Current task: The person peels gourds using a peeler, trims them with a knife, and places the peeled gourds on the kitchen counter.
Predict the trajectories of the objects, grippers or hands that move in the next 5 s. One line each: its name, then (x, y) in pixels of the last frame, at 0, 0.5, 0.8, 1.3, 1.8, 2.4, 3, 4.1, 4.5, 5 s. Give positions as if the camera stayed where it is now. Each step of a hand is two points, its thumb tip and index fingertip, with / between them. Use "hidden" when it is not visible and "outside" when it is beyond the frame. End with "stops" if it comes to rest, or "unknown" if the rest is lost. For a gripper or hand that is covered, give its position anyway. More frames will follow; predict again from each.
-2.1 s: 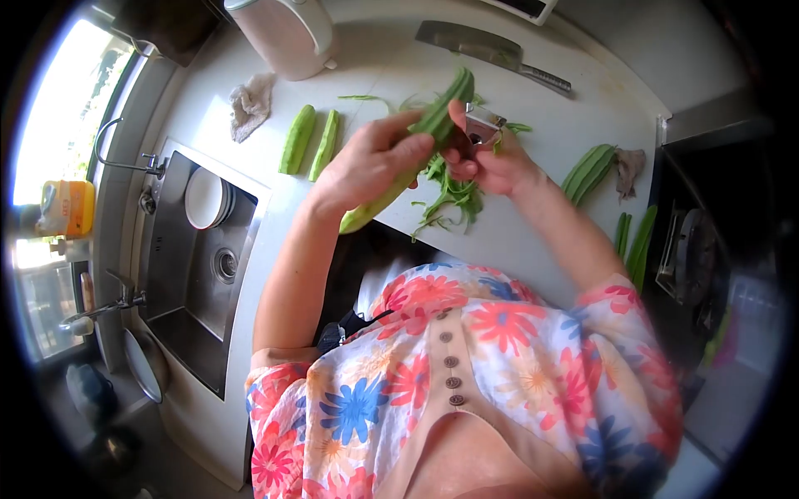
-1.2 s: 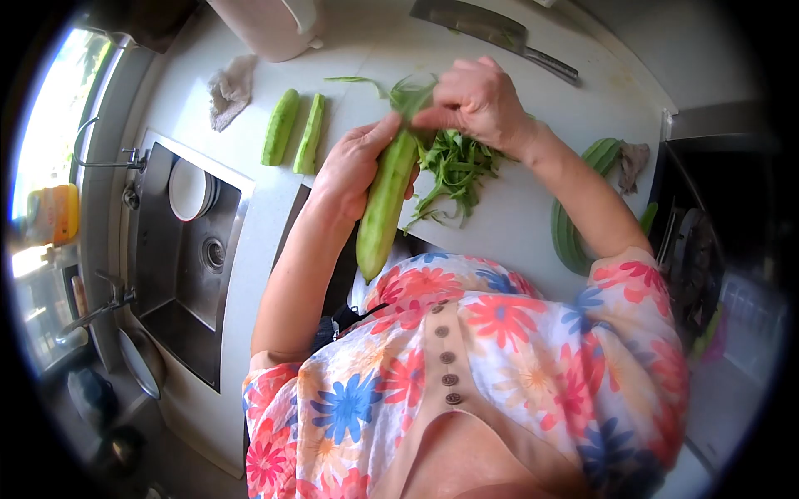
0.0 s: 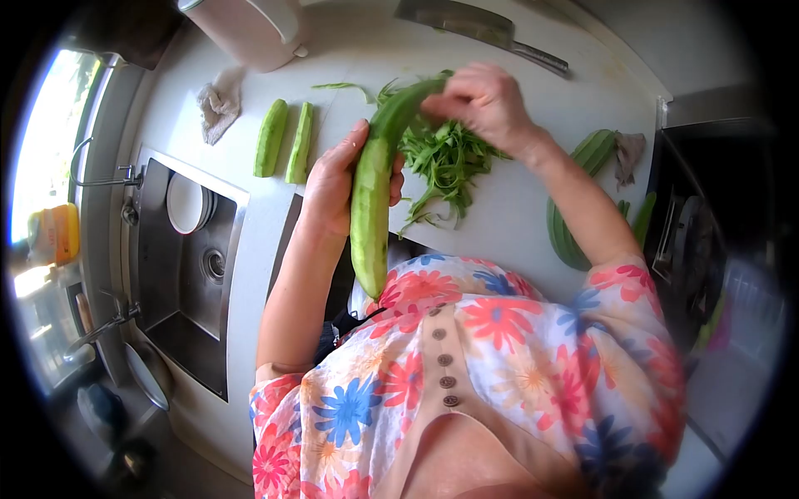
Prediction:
long ridged gourd: (373, 177) (363, 180) (372, 173) (374, 181) (373, 175) (373, 190) (362, 187) (365, 192) (374, 190) (367, 196)
small metal peeler: (449, 104) (485, 72) (401, 159) (452, 85) (425, 114) (390, 155) (455, 82) (382, 172) (400, 132) (441, 101)
left hand: (359, 123)/(390, 144) (348, 132)/(383, 153) (355, 113)/(389, 126) (365, 125)/(393, 142) (362, 125)/(394, 133) (362, 133)/(389, 147) (352, 137)/(376, 154) (362, 133)/(381, 142) (369, 138)/(388, 153) (367, 140)/(381, 152)
right hand: (425, 112)/(456, 108) (476, 70)/(503, 81) (402, 149)/(434, 137) (451, 75)/(485, 81) (414, 138)/(440, 132) (391, 145)/(416, 135) (460, 84)/(495, 96) (378, 165)/(398, 157) (399, 128)/(433, 122) (420, 115)/(455, 117)

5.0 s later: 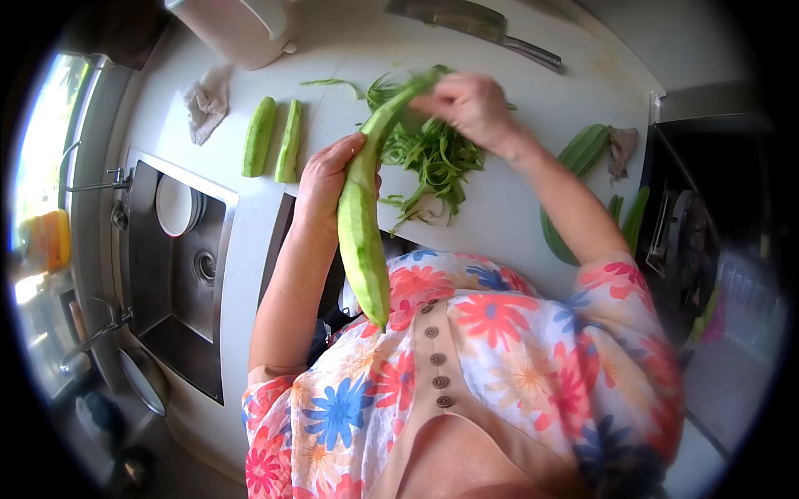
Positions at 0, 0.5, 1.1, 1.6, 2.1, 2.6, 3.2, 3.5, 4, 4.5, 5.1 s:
long ridged gourd: (358, 193) (342, 198) (358, 194) (359, 208) (360, 204) (344, 189) (353, 194) (360, 200) (352, 199) (359, 213) (350, 199)
small metal peeler: (433, 95) (471, 70) (378, 150) (447, 68) hidden hidden (372, 180) (380, 160) (450, 74) (427, 103) (394, 148)
left hand: (357, 136)/(372, 149) (336, 145)/(354, 151) (355, 133)/(378, 151) (360, 147)/(373, 163) (363, 140)/(376, 151) (338, 129)/(372, 147) (350, 135)/(372, 152) (356, 142)/(379, 158) (354, 144)/(375, 156) (369, 152)/(385, 169) (355, 134)/(382, 147)
right hand: (411, 110)/(448, 112) (461, 70)/(495, 81) (378, 145)/(400, 135) (447, 68)/(479, 73) (417, 88)/(454, 89) (422, 98)/(451, 106) (371, 170)/(397, 157) (382, 153)/(404, 140) (445, 72)/(480, 77) (403, 113)/(438, 104) (395, 142)/(422, 139)

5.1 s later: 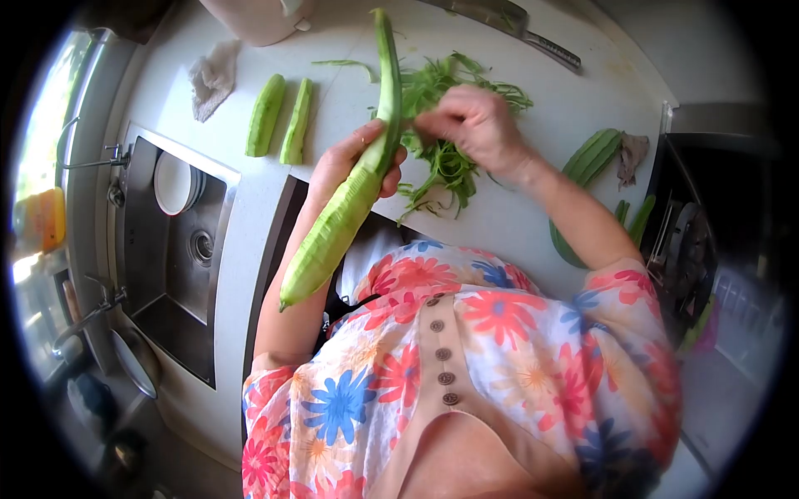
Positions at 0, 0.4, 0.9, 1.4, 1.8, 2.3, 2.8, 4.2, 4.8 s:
long ridged gourd: (361, 185) (370, 190) (377, 211) (369, 194) (369, 198) (368, 186) (377, 198) (378, 202) (383, 207)
small metal peeler: (412, 135) (393, 174) (445, 70) (430, 101) (416, 133) (396, 180) (423, 140) (427, 141) (448, 102)
left hand: (371, 118)/(398, 133) (376, 127)/(395, 149) (390, 153)/(416, 167) (378, 134)/(410, 144) (381, 137)/(417, 145) (377, 108)/(403, 126) (390, 130)/(417, 153) (385, 129)/(409, 153) (394, 131)/(419, 146)
right hand: (415, 130)/(441, 129) (393, 164)/(420, 150) (441, 70)/(478, 67) (443, 91)/(474, 94) (440, 83)/(469, 86) (392, 169)/(421, 158) (430, 123)/(450, 121) (427, 136)/(457, 129) (446, 97)/(469, 95)

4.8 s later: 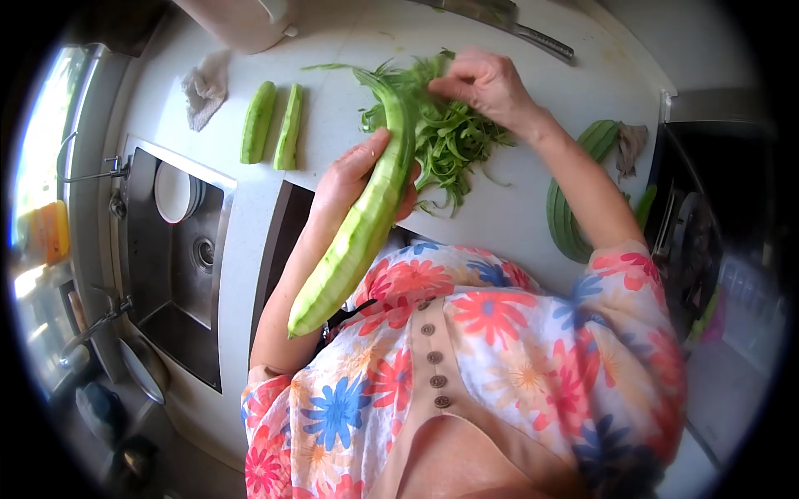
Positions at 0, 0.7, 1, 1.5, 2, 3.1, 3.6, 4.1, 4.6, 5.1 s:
long ridged gourd: (372, 210) (387, 209) (392, 207) (369, 208) (369, 205) (374, 205) (383, 206) (370, 193) stops
small metal peeler: (436, 100) (418, 131) (443, 81) (397, 181) (412, 127) (415, 101) (430, 99) (398, 175) (433, 101) (436, 96)
left hand: (380, 132)/(406, 146) (394, 138)/(421, 150) (395, 141)/(423, 158) (371, 107)/(401, 117) (370, 117)/(397, 134) (379, 123)/(404, 147) (391, 128)/(417, 151) (373, 114)/(402, 141) (371, 115)/(414, 133) (374, 115)/(418, 130)
right hand: (433, 95)/(456, 92) (421, 131)/(443, 118) (436, 78)/(458, 81) (394, 174)/(430, 152) (410, 125)/(444, 113) (411, 93)/(452, 85) (429, 91)/(456, 85) (393, 159)/(413, 140) (428, 91)/(456, 90) (429, 86)/(461, 88)

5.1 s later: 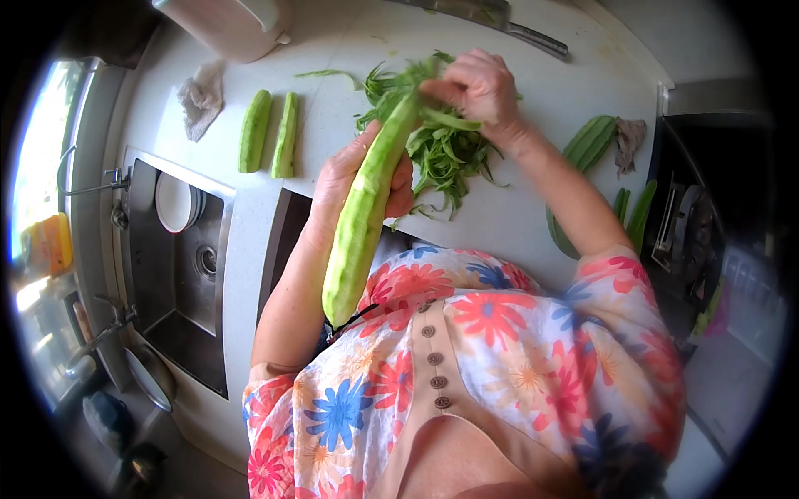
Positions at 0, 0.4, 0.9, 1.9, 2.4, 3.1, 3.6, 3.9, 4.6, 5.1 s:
long ridged gourd: (368, 200) (378, 197) (383, 200) (382, 203) (383, 173) (370, 162) (317, 171) (228, 153) (257, 120) (256, 165)
small metal peeler: (428, 100) (429, 106) (438, 96) (519, 97) stops
steel cleaver: (472, 7) (472, 7) (472, 7) (472, 7) (464, 5) (384, 80) (428, 92) (448, 90) (392, 100) (390, 108)
left hand: (367, 122)/(412, 135) (374, 133)/(413, 154) (378, 148)/(411, 157) (408, 184)/(403, 152) (398, 186)/(380, 159) (392, 169)/(375, 148) (361, 139)/(349, 125) (217, 87)/(232, 96) (191, 107)/(209, 99) (198, 163)/(207, 157)
right hand: (422, 90)/(454, 90) (424, 98)/(446, 94) (432, 94)/(470, 90) (512, 68)/(505, 52) (526, 41)/(501, 14) (481, 136)/(466, 118) (509, 153)/(500, 144) (528, 160)/(528, 175) (476, 183)/(476, 186) (471, 187)/(470, 193)

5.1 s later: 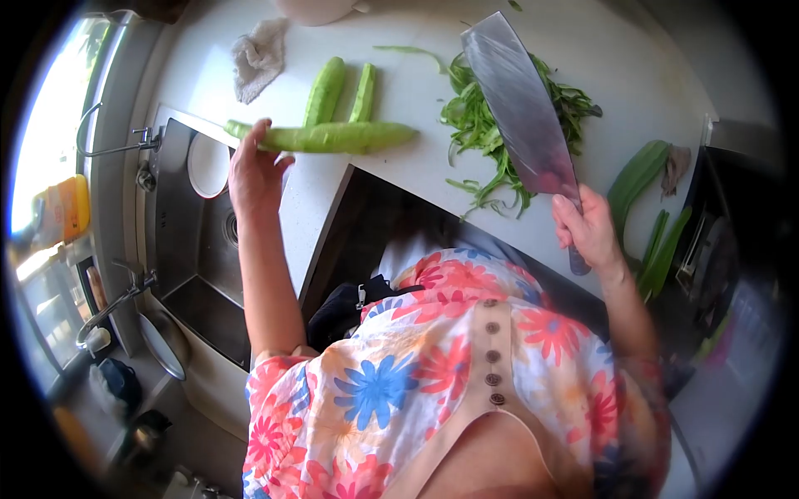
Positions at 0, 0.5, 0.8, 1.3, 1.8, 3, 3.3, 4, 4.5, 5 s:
long ridged gourd: (325, 137) (357, 166) (362, 160) (402, 164) (405, 158) (290, 109) stops
small metal peeler: (594, 111) (594, 111) (594, 111) (594, 111) (594, 111) (594, 111) (594, 111) (577, 103) (564, 97) (571, 110)
steel cleaver: (526, 117) (502, 116) (490, 123) (476, 120) (509, 126) (603, 75) stops
short tapered peeled gourd piece: (362, 102) (362, 102) (362, 102) (362, 102) (362, 102) (362, 102) (374, 114) (419, 111) (404, 123) (428, 118)
left hand: (257, 129)/(266, 123) (295, 182)/(281, 179) (390, 166)/(386, 126) (434, 168)/(425, 128) (427, 141)/(432, 130) (351, 114)/(349, 92) (391, 113)/(385, 102) (422, 90)/(438, 90) (406, 102)/(422, 101) (432, 95)/(448, 99)
right hand: (556, 197)/(551, 201) (543, 193)/(535, 195) (529, 198)/(525, 203) (526, 204)/(524, 178) (548, 211)/(547, 184) (606, 136)/(612, 124) (600, 129)/(607, 116) (555, 91)/(552, 86) (559, 101)/(567, 110) (579, 118)/(576, 100)

